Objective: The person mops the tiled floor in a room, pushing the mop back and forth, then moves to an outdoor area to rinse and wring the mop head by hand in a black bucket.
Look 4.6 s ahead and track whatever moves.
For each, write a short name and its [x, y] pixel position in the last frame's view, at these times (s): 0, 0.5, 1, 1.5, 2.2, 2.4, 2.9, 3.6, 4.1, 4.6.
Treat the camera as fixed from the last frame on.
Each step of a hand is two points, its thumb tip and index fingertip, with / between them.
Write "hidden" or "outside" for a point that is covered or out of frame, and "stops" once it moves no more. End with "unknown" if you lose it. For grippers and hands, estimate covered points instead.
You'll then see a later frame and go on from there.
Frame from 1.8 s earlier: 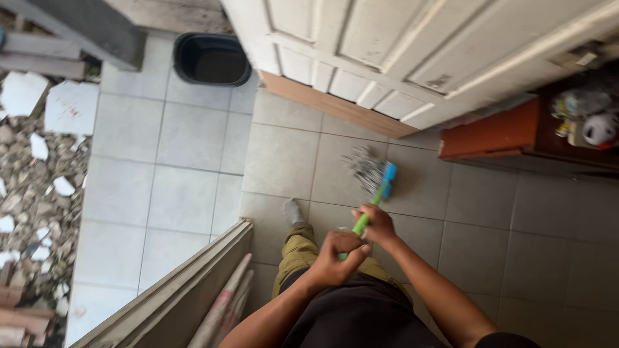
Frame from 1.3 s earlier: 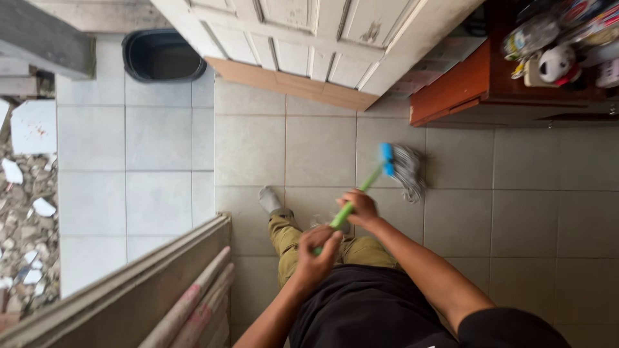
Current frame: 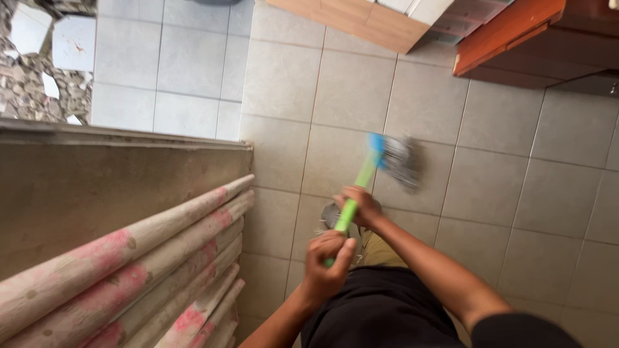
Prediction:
string mop with green handle: [364, 178] [337, 167] [555, 256] [518, 221] [606, 219] [585, 197] [520, 117] outside [588, 95] [524, 76]
left hand: [350, 240]/[342, 259] [382, 264]/[368, 276] [541, 282]/[522, 290] [566, 306]/[554, 314] [618, 276]/[603, 276] [577, 243]/[563, 247] [609, 185]/[595, 197] outside outside [554, 142]/[555, 142]
right hand: [336, 197]/[348, 201] [311, 197]/[320, 195] [489, 245]/[490, 249] [448, 230]/[453, 236] [526, 217]/[529, 219] [514, 199]/[515, 201] [455, 152]/[458, 155] [611, 126]/[616, 128] [522, 140]/[524, 141] [472, 121]/[476, 121]

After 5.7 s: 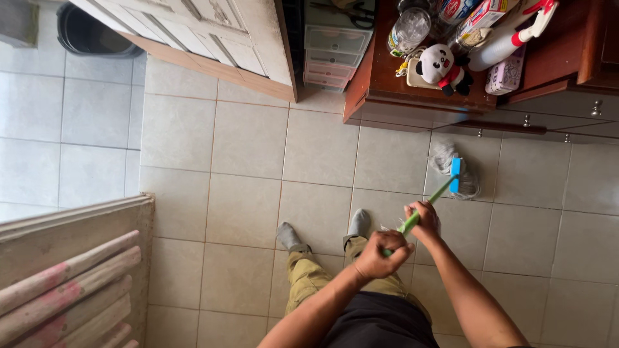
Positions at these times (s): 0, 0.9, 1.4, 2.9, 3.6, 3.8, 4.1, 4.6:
string mop with green handle: [434, 197] [309, 203] [349, 214] [388, 256] [336, 243] [342, 250] [235, 230] [150, 229]
left hand: [407, 248]/[391, 258] [296, 292]/[292, 299] [306, 272]/[296, 285] outside [332, 310]/[320, 321] [319, 299]/[311, 307] [223, 328]/[208, 341] [186, 300]/[176, 323]
right hand: [400, 209]/[406, 209] [296, 229]/[307, 228] [325, 226]/[333, 230] [358, 254]/[364, 259] [331, 245]/[340, 249] [333, 238]/[341, 244] [251, 234]/[258, 239] [195, 233]/[203, 228]

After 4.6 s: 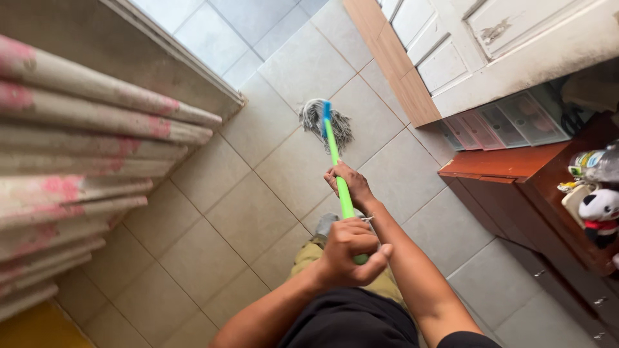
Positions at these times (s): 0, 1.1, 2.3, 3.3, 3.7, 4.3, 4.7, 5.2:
string mop with green handle: [335, 156] [284, 107] [288, 74] [316, 252] [313, 277] [308, 278] outside [265, 237]
left hand: [388, 250]/[363, 259] [357, 179]/[350, 184] [368, 112]/[354, 98] [319, 236]/[321, 240] [333, 228]/[337, 237] [338, 236]/[340, 244] [315, 295]/[319, 301] [289, 201]/[298, 210]
right hand: [328, 178]/[334, 180] [298, 133]/[303, 131] [308, 84]/[308, 87] [337, 217]/[337, 215] [346, 271]/[341, 268] [383, 284]/[371, 282] [350, 339]/[327, 332] [337, 264]/[311, 274]

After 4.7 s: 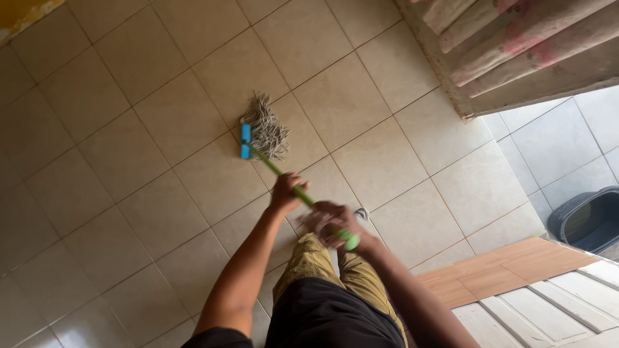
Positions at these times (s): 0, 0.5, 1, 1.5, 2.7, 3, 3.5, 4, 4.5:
string mop with green handle: [276, 171] [420, 158] [314, 158] [373, 136] [267, 53] [287, 46] [159, 33] [327, 29] [366, 28]
left hand: [314, 183]/[305, 186] [434, 181]/[418, 187] [338, 173]/[335, 173] [395, 156]/[386, 160] [300, 90]/[299, 91] [316, 87]/[312, 87] [207, 69]/[201, 77] [353, 74]/[351, 72] [374, 81]/[370, 82]
right hand: [317, 237]/[318, 210] [418, 246]/[407, 215] [355, 239]/[342, 223] [394, 215]/[387, 197] [241, 103]/[234, 89] [229, 98]/[219, 79] [173, 92]/[169, 77] [310, 72]/[313, 40] [358, 88]/[341, 63]

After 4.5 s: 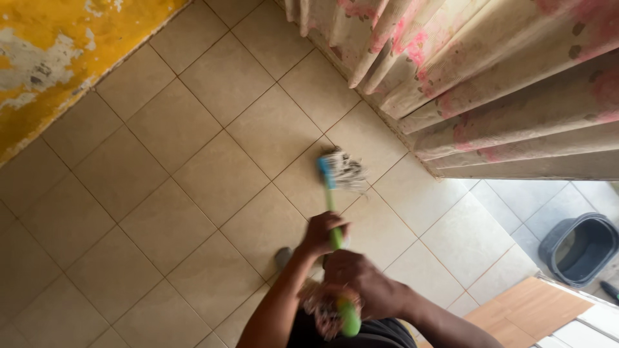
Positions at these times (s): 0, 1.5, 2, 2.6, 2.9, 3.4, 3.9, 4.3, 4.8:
string mop with green handle: [330, 204] [237, 148] [284, 114] [313, 149] [285, 158] [462, 251] [465, 273] [411, 260] [584, 288]
left hand: [347, 226]/[344, 225] [264, 170]/[263, 174] [316, 156]/[315, 156] [320, 183]/[311, 185] [305, 190]/[295, 193] [456, 275]/[443, 271] [445, 300]/[434, 294] [411, 277]/[401, 276] [561, 310]/[547, 306]
right hand: [333, 313]/[314, 296] [229, 219]/[215, 204] [308, 142]/[300, 139] [268, 229]/[260, 193] [304, 236]/[306, 218] [463, 333]/[469, 310] outside [460, 341]/[465, 332] outside

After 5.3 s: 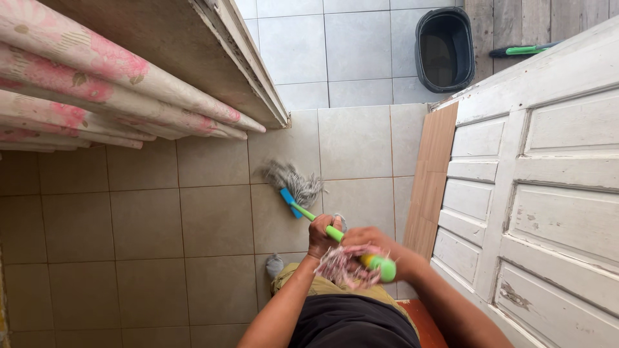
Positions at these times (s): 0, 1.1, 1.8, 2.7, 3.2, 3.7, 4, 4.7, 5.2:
string mop with green handle: [309, 215] [349, 192] [375, 103] [336, 178] [356, 206] [341, 120] [352, 219] [373, 119] [378, 203]
left hand: [340, 217]/[332, 227] [374, 206]/[366, 213] [389, 108]/[385, 112] [277, 181]/[281, 176] [299, 211]/[306, 204] [294, 171]/[288, 168] [306, 217]/[308, 216] [329, 197]/[342, 193] [321, 240]/[344, 230]
right hand: [354, 276]/[349, 255] [382, 263]/[381, 257] [356, 140]/[383, 107] [332, 168]/[332, 183] [318, 191]/[321, 196] [306, 129]/[310, 135] [321, 210]/[322, 219] [345, 131]/[347, 137] [344, 207]/[345, 213]

